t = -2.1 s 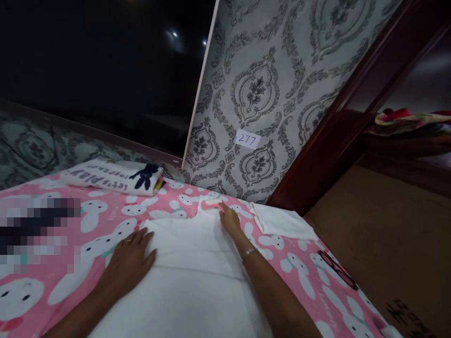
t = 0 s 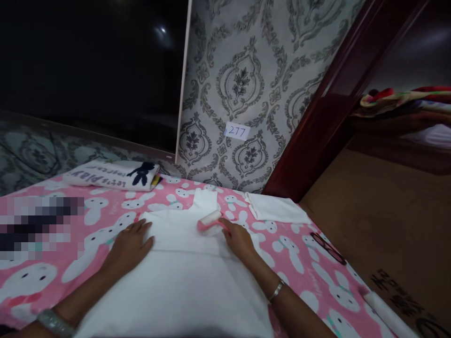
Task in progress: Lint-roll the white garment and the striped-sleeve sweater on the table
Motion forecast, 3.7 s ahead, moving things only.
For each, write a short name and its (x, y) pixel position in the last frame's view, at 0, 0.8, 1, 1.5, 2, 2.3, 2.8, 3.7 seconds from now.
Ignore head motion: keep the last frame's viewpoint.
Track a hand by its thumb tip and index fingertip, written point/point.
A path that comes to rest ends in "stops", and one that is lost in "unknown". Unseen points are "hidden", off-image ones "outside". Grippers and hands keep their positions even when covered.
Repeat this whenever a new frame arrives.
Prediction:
pink lint roller: (212, 223) (210, 194) (203, 190) (200, 213) (212, 219) (252, 243) (246, 223) (298, 261)
white turtleneck top: (183, 272) (183, 272) (183, 272) (183, 272) (183, 272) (183, 272) (183, 272) (196, 271)
left hand: (149, 236)/(150, 224) (149, 238)/(149, 225) (148, 238)/(149, 226) (151, 238)/(151, 225) (151, 237)/(151, 224) (151, 236)/(151, 224) (150, 236)/(150, 223) (157, 245)/(158, 248)
right hand: (226, 229)/(220, 217) (219, 202)/(216, 194) (211, 192)/(210, 186) (212, 221)/(208, 210) (226, 227)/(219, 215) (268, 252)/(257, 238) (256, 237)/(256, 222) (265, 282)/(262, 262)

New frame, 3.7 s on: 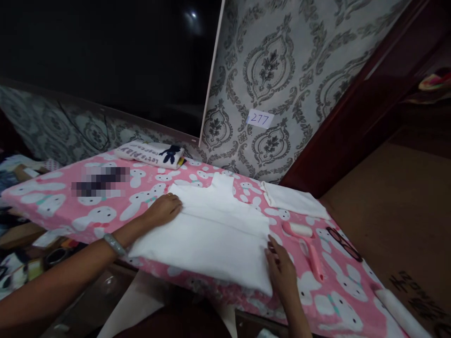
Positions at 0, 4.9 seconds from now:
white turtleneck top: (210, 235) (222, 179)
right hand: (269, 251)/(269, 237) (300, 141)/(289, 148)

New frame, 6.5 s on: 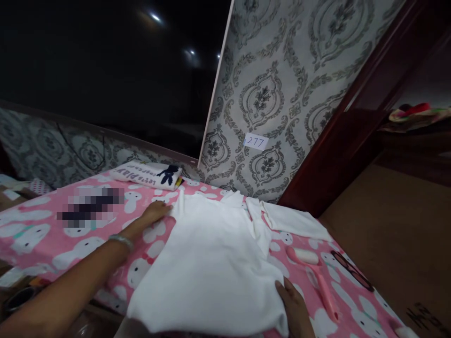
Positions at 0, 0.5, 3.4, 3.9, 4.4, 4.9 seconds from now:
white turtleneck top: (211, 263) (217, 274) (215, 243) (222, 241) (219, 244) (214, 245)
left hand: (174, 207)/(168, 210) (222, 227)/(224, 226) (211, 199)/(210, 195) (220, 198)/(218, 200) unknown
right hand: (275, 280)/(270, 274) (275, 279)/(271, 275) (252, 208)/(256, 201) (282, 204)/(287, 197) (240, 188)/(238, 187) (241, 202)/(238, 202)

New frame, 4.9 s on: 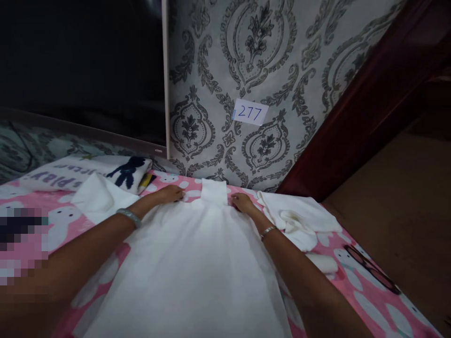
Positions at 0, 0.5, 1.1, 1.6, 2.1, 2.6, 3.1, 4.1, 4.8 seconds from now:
pink lint roller: (324, 267) (324, 267) (324, 267) (324, 267) (324, 267) (324, 267) (338, 269) (242, 254) (242, 254)
white turtleneck top: (201, 268) (188, 285) (189, 308) (190, 320) (190, 309) (205, 307) (205, 307) (207, 276) (212, 300)
left hand: (188, 195)/(182, 200) (137, 205)/(130, 210) (133, 246)/(116, 259) (123, 248)/(125, 247) (119, 259)/(132, 247) (196, 252)/(196, 226) (200, 256)/(201, 233) (187, 234)/(186, 220) (189, 236)/(189, 221)
right hand: (232, 200)/(230, 200) (244, 216)/(242, 211) (287, 285)/(281, 289) (278, 275)/(274, 264) (284, 293)/(273, 278) (351, 302)/(347, 280) (360, 316)/(360, 295) (311, 226)/(307, 215) outside

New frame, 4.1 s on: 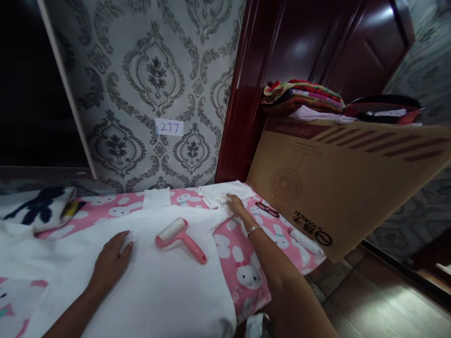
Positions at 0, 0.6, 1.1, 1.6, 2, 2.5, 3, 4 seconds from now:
pink lint roller: (180, 236) (180, 236) (180, 236) (180, 236) (180, 236) (180, 236) (177, 238) (149, 203)
white turtleneck top: (159, 272) (157, 280) (155, 283) (156, 284) (145, 293) stops
left hand: (130, 242)/(129, 233) (132, 243)/(132, 233) (131, 243)/(131, 234) (132, 246)/(133, 235) (131, 246)/(133, 236) (132, 248)/(134, 236) (129, 252)/(134, 239) (91, 280)/(98, 257)
right hand: (228, 200)/(225, 195) (299, 186)/(299, 180) (299, 202)/(299, 203) (288, 209)/(289, 209) (228, 217)/(228, 213) (223, 220)/(223, 212) (195, 244)/(193, 232) (150, 212)/(152, 205)

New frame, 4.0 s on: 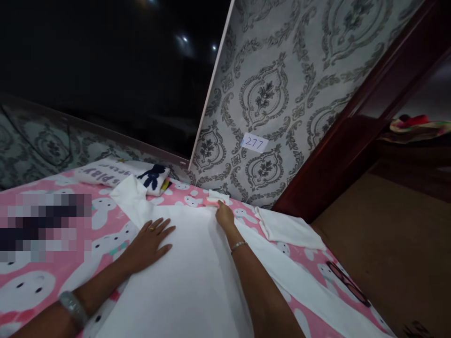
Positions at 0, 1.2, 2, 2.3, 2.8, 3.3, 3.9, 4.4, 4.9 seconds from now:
pink lint roller: (217, 200) (223, 192) (211, 205) (239, 249) (229, 209) (278, 303) (249, 221) (331, 304) (321, 278)
right hand: (216, 209)/(218, 203) (228, 201)/(227, 193) (221, 220)/(218, 208) (250, 265)/(244, 245) (235, 221)/(233, 209) (306, 334)/(286, 297) (260, 234)/(255, 220) (359, 334)/(340, 304) (338, 302)/(325, 277)

